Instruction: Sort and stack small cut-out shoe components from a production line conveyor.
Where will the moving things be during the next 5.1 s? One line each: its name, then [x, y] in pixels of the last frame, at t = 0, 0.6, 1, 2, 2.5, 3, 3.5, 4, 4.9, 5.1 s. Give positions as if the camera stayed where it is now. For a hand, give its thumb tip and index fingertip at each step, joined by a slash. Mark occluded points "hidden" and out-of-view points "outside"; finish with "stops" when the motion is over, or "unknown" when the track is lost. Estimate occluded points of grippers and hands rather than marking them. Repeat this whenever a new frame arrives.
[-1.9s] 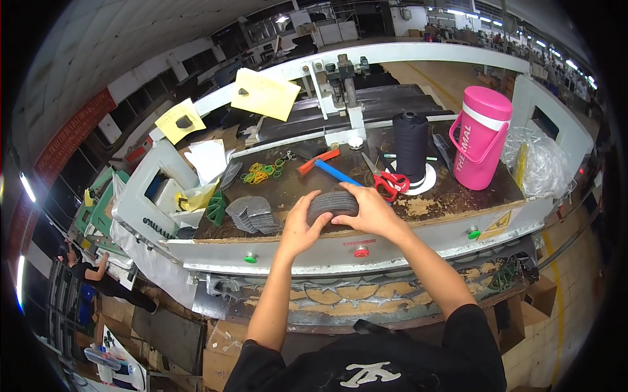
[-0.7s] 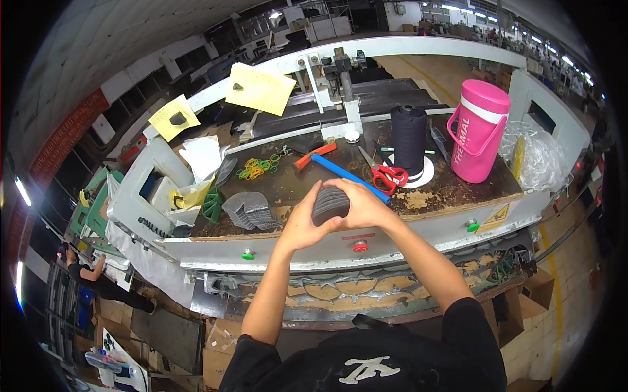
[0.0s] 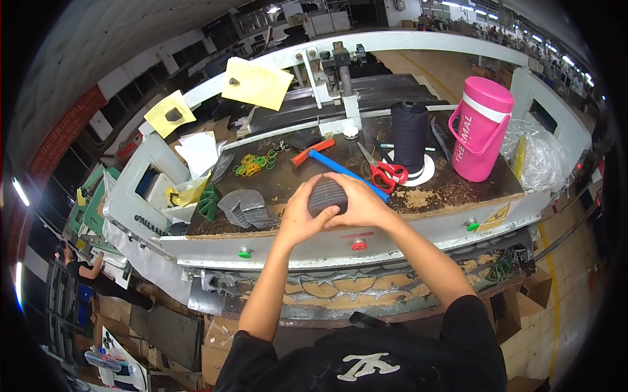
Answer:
small stack of grey cut pieces: [328, 198] [263, 204] [248, 194] [253, 194] [259, 198] [243, 195] [239, 191] [243, 199] [251, 198] [251, 199]
left hand: [339, 213]/[320, 176] [264, 211]/[248, 187] [240, 189]/[236, 185] [241, 225]/[248, 186] [248, 233]/[249, 192] [218, 209]/[234, 182] [213, 200]/[233, 166] [230, 230]/[245, 176] [241, 227]/[246, 186] [240, 227]/[247, 191]
right hand: [326, 226]/[327, 175] [289, 214]/[282, 182] [257, 198]/[267, 186] [260, 232]/[269, 197] [270, 238]/[271, 201] [259, 211]/[269, 185] [255, 193]/[266, 173] [258, 221]/[251, 180] [263, 228]/[265, 194] [265, 229]/[267, 198]

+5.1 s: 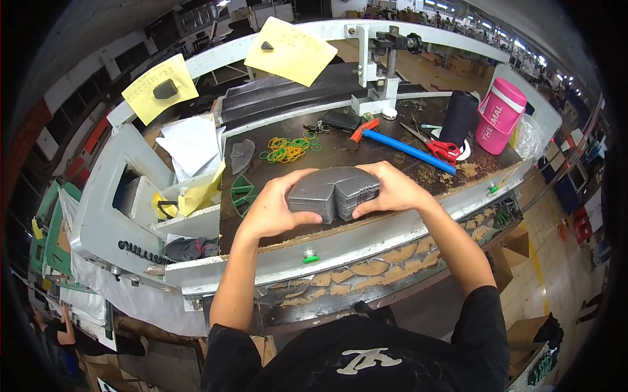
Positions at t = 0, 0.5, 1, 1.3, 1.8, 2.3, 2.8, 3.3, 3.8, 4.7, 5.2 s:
left hand: [320, 222]/[319, 175] [325, 227]/[321, 176] [324, 224]/[318, 178] [323, 225]/[318, 178] [289, 191]/[290, 150] [315, 194]/[302, 163] [321, 204]/[302, 169] [321, 207]/[300, 168] [279, 194]/[297, 153] [324, 224]/[305, 171] [327, 226]/[310, 170]
right hand: [355, 218]/[345, 181] [355, 220]/[343, 181] [355, 218]/[342, 178] [354, 221]/[341, 184] [393, 187]/[345, 149] [361, 186]/[340, 157] [348, 209]/[340, 160] [354, 204]/[340, 158] [400, 184]/[346, 148] [351, 220]/[344, 183] [355, 223]/[348, 189]

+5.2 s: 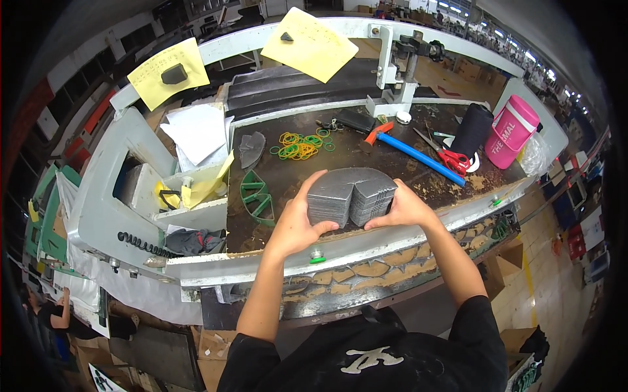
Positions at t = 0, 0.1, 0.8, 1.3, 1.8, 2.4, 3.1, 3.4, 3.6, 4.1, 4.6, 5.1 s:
small stack of grey cut pieces: [351, 182] [352, 182] [369, 181] [375, 172] [375, 172] [375, 172] [375, 172] [375, 172] [375, 172] [375, 172] [375, 172] hidden
tall stack of grey cut pieces: [350, 206] [351, 206] [368, 203] [376, 194] stops
green cutting die: [500, 226] [500, 226] [500, 226] [500, 226] [500, 226] [500, 226] [510, 266] [498, 252] [459, 247] [455, 252] stops
dark grey material sheet with cut-outs: [391, 265] [391, 265] [391, 265] [391, 265] [391, 265] [391, 265] [391, 265] [391, 265] [391, 265] [393, 273] [392, 272] [385, 284]
sliding press cutting board: [392, 284] [392, 284] [392, 284] [392, 284] [383, 287] [380, 295] [374, 302] stops
left hand: [338, 228]/[324, 172] [338, 229]/[326, 171] [355, 226]/[338, 175] [348, 223]/[303, 184] [359, 306]/[356, 303] [370, 319]/[363, 326] [369, 343]/[366, 350] [356, 332]/[354, 337] [334, 302]/[328, 305] [304, 297]/[294, 299] [308, 295]/[303, 290] [313, 315]/[308, 310]
right hand: [366, 227]/[361, 193] [366, 226]/[362, 192] [381, 219]/[376, 188] [395, 223]/[398, 173] [418, 299]/[418, 286] [422, 318]/[429, 310] [498, 267]/[506, 268] [488, 265]/[492, 260] [453, 253]/[454, 247] [457, 243]/[468, 238] [462, 237]/[464, 233] [465, 257]/[465, 252]

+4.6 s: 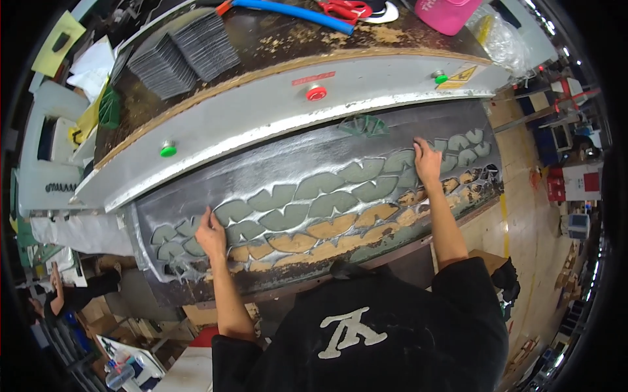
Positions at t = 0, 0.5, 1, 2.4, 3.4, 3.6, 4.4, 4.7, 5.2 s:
green cutting die: [364, 126] [364, 126] [364, 126] [299, 154] [156, 235] [157, 233] [164, 226] [151, 209] [151, 209]
dark grey material sheet with cut-outs: [324, 186] [321, 202] [321, 202] [290, 196] stops
sliding press cutting board: [334, 229] [334, 229] [334, 229] [334, 229] [334, 229] [334, 229] [334, 229] [334, 229] [243, 209]
left hand: [212, 214]/[208, 207] [221, 237]/[217, 232] [218, 232]/[214, 226] [305, 170]/[304, 145] [169, 239]/[156, 226] [169, 239]/[155, 227] [168, 235]/[154, 224] [169, 242]/[159, 230] [199, 254]/[195, 243]
right hand: [414, 144]/[417, 140] [422, 171]/[422, 165] [420, 168]/[421, 162] [388, 181]/[393, 172] [182, 235]/[178, 216] [181, 234]/[178, 215] [181, 232]/[178, 212] [173, 204]/[181, 194] [195, 246]/[204, 234]

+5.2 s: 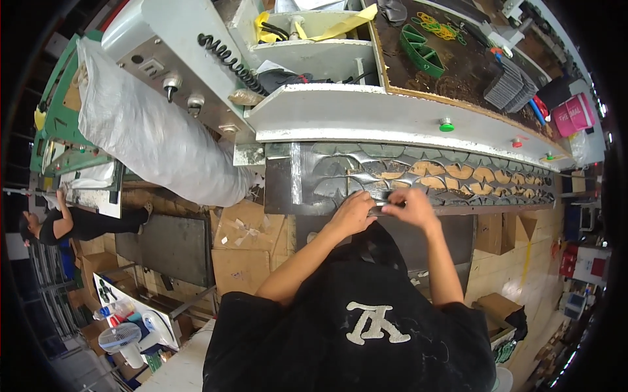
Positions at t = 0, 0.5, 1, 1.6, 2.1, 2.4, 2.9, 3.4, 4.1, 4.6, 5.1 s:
green cutting die: [334, 156] [334, 156] [334, 156] [340, 201] [366, 220] [379, 181] [378, 188] [377, 185] [377, 146] [375, 154] [373, 163]
sliding press cutting board: [417, 189] [415, 186] [418, 201] [415, 226] [415, 226] [415, 226] [415, 226] [415, 226] [410, 198] [412, 190] [416, 190]
grey fan-shaped cut piece: hidden hidden hidden hidden [342, 198] [311, 179] stops
left hand: [375, 219]/[373, 208] [375, 217]/[375, 202] [343, 205]/[332, 189] [324, 226]/[306, 208] [344, 187]/[339, 195] [346, 188]/[334, 166] [365, 198]/[353, 180] [364, 196]/[352, 179] [369, 232]/[362, 222] [369, 223]/[363, 209] [369, 220]/[363, 208]
right hand: [383, 211]/[392, 201] [386, 216]/[390, 203] [377, 234]/[385, 226] [342, 213]/[348, 194] [372, 217]/[369, 204] [385, 192]/[395, 185] [388, 199]/[398, 190] [387, 196]/[396, 187] [416, 118]/[421, 131] [387, 225]/[397, 211] [388, 219]/[396, 210]

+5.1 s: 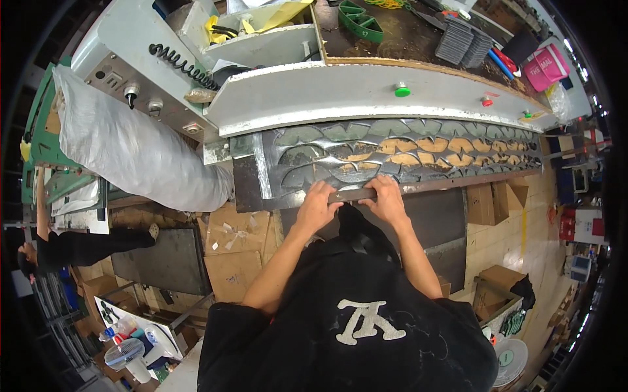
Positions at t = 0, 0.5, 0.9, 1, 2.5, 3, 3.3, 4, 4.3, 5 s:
green cutting die: [335, 144] [334, 153] [369, 193] [373, 197] [389, 153] hidden hidden hidden [391, 142] [418, 180]
sliding press cutting board: [391, 169] [405, 198] [405, 198] [405, 198] [405, 198] [415, 172] [417, 167] [421, 171] [424, 188] [424, 188]
grey fan-shaped cut piece: hidden hidden [351, 193] [347, 200] [326, 152] stops
left hand: [341, 204]/[333, 192] [317, 167]/[307, 147] [354, 199]/[348, 186] [366, 203]/[362, 193] [368, 168]/[361, 155] [403, 106]/[390, 117] [366, 189]/[354, 190] [365, 209]/[355, 196] [370, 179]/[353, 159] [410, 177]/[403, 171]
right hand: [361, 200]/[369, 190] [343, 164]/[337, 139] [365, 206]/[377, 191] [365, 214]/[368, 204] [395, 170]/[402, 157] [389, 208]/[395, 194] [392, 204]/[397, 188] [397, 206]/[401, 193] [386, 160]/[394, 141] [414, 183]/[405, 179]

